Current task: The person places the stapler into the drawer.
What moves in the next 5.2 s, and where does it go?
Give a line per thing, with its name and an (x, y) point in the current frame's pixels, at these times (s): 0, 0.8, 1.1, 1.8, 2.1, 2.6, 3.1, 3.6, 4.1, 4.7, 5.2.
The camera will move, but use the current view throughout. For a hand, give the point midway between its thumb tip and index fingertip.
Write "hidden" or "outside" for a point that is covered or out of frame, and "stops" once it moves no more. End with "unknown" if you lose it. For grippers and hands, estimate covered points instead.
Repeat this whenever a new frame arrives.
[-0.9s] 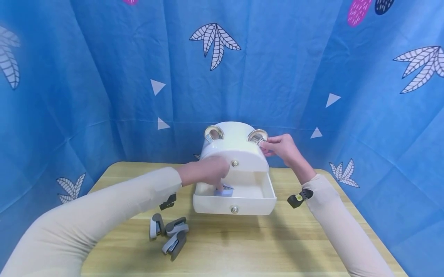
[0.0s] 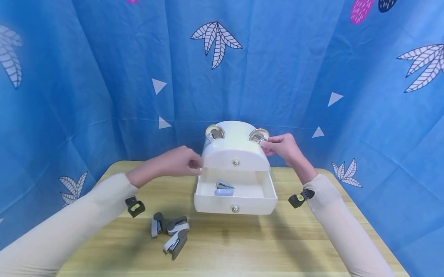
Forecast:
gray and white stapler: (157, 225) (157, 225) (157, 225) (155, 224) (155, 221) (155, 215) (166, 184) (190, 165) (226, 171) (235, 186) (235, 186)
left hand: (198, 174) (155, 220) (150, 226) (152, 229) (150, 226) (151, 218) (161, 189) (184, 168) (219, 176) (231, 185) (229, 184)

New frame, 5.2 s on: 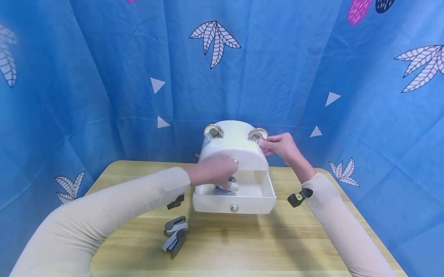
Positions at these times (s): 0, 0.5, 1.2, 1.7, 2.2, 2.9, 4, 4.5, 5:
gray and white stapler: (232, 185) (238, 186) (245, 181) (245, 181) (245, 181) (245, 181) (245, 181) (245, 181) hidden
white rectangular drawer with gold knob: (234, 197) (234, 197) (234, 197) (234, 197) (234, 197) (233, 197) (232, 192) (233, 184) (232, 180)
left hand: (227, 183) (224, 178) (223, 172) (230, 197) (231, 223) (234, 213) (234, 207) (234, 196) (233, 188)

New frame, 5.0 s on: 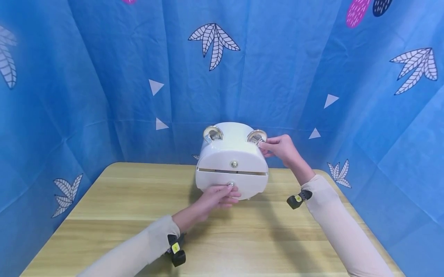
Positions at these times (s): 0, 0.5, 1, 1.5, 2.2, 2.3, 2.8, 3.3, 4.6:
white curved drawer with gold knob: (243, 196) (243, 196) (243, 196) (243, 196) (230, 195) (230, 194) (230, 194) (231, 194) (231, 201)
left hand: (233, 189) (232, 186) (230, 191) (227, 201) (229, 199) (229, 198) (229, 199) (229, 198) (231, 212)

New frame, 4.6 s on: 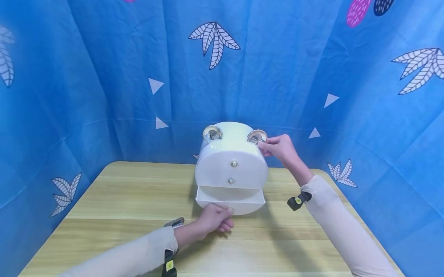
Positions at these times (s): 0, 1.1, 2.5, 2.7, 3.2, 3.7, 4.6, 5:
gray and white stapler: (175, 223) (175, 223) (172, 227) (172, 227) (171, 224) (172, 205) (213, 198) (216, 203)
white curved drawer with gold knob: (230, 202) (230, 214) stops
left hand: (230, 214) (230, 238) (176, 226) (177, 226) (172, 221) (177, 202) (209, 202) (213, 207)

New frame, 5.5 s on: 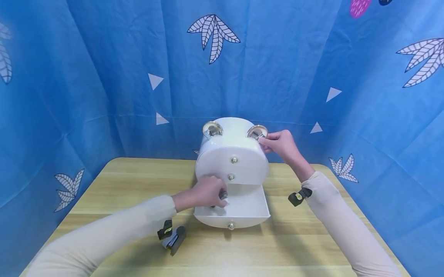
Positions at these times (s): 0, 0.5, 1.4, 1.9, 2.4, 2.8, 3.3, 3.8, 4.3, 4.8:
gray and white stapler: (174, 239) (174, 239) (174, 239) (174, 239) (174, 239) (174, 240) (175, 231) (174, 225) (176, 197) (204, 195)
left hand: (220, 203) (224, 205) (221, 194) (196, 190) (180, 220) (178, 235) (178, 233) (168, 229) (171, 202) (199, 197)

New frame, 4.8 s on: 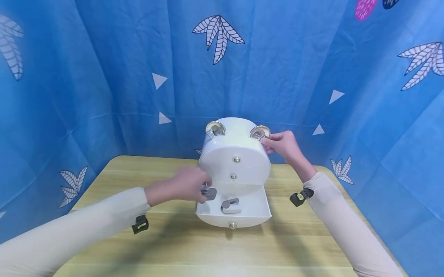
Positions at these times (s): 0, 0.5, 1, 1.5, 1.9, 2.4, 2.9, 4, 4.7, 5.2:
gray and white stapler: (207, 193) (218, 198) (219, 201) (228, 203) (228, 203) (228, 203) (228, 203) (228, 203) (228, 203) hidden
white curved drawer with gold knob: (233, 210) (233, 210) (233, 210) (233, 210) (233, 210) (233, 210) (233, 210) (235, 204) (233, 193) (232, 190)
left hand: (202, 196) (208, 201) (210, 203) (219, 197) (221, 194) (240, 216) (231, 236) (235, 221) (232, 203) (231, 197)

